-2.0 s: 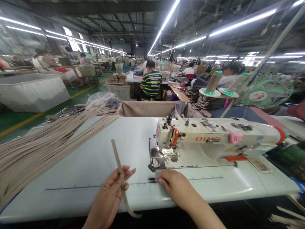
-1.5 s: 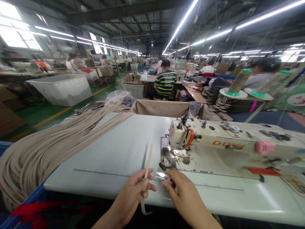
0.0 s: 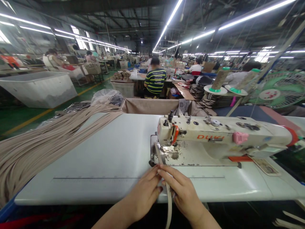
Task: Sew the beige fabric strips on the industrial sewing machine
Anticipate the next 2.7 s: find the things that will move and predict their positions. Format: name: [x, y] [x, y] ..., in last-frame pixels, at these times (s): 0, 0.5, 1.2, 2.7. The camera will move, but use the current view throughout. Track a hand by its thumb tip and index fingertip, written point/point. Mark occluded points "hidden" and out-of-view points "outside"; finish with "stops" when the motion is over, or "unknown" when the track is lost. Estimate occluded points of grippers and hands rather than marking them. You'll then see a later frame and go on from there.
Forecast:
left hand: [163, 188]/[167, 172] [144, 158]/[140, 145] [158, 163]/[161, 151] [160, 162]/[161, 149]
right hand: [168, 181]/[158, 171] [172, 179]/[162, 170] [175, 180]/[162, 166] [173, 176]/[162, 162]

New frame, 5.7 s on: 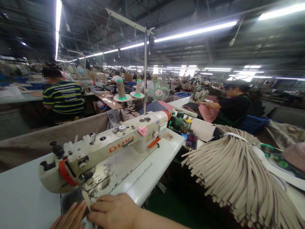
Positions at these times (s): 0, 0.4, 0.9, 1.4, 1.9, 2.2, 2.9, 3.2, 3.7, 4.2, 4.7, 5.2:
beige fabric strip: [88, 202] [88, 202] [87, 202] [88, 202] [92, 215] [91, 214] [87, 207] [83, 197] [78, 190] [70, 182] [62, 175] [54, 168]
small metal thread snips: hidden hidden hidden hidden [121, 157] [121, 163] [121, 179] [121, 184] [124, 184] stops
right hand: outside/[91, 222] outside/[92, 221] outside/[92, 221] outside/[88, 220] [117, 148]/[109, 140] [111, 132]/[111, 126] [115, 183]/[118, 187] [119, 181]/[120, 184] stops

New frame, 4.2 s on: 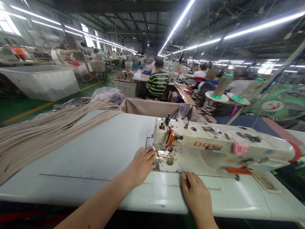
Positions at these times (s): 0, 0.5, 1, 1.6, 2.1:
beige fabric strip: [154, 144] [152, 136] [150, 128] [141, 130] [143, 133]
left hand: [154, 164]/[158, 155] [155, 148]/[159, 147] [156, 150]/[158, 148] [152, 153]/[153, 155] [156, 162]/[156, 161]

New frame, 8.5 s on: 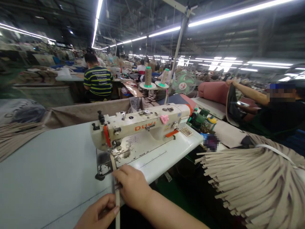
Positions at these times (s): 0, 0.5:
beige fabric strip: [117, 191] [118, 198]
small metal thread snips: [117, 186] [133, 189]
left hand: [120, 204]/[118, 209] [117, 210]/[118, 211]
right hand: [120, 183]/[116, 175] [128, 193]/[126, 193]

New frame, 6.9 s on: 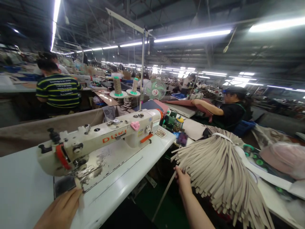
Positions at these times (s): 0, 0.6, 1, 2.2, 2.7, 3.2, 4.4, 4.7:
beige fabric strip: [79, 186] [81, 188] [78, 183] [69, 175] hidden hidden hidden [32, 160]
beige fabric strip: [169, 186] [155, 174] [129, 177] hidden [85, 202] [83, 200] [80, 190] [77, 187]
small metal thread snips: hidden [163, 169] hidden hidden [96, 201] [93, 195] [88, 193] [85, 194]
left hand: [73, 207]/[81, 193] [67, 211]/[83, 193] [78, 196]/[83, 188] [71, 192]/[76, 181] [70, 170]/[73, 159] [72, 163]/[71, 156] [56, 166]/[61, 165] [47, 170]/[47, 175]
right hand: [173, 166]/[172, 171] [156, 164]/[155, 170] [125, 185]/[127, 188] unknown

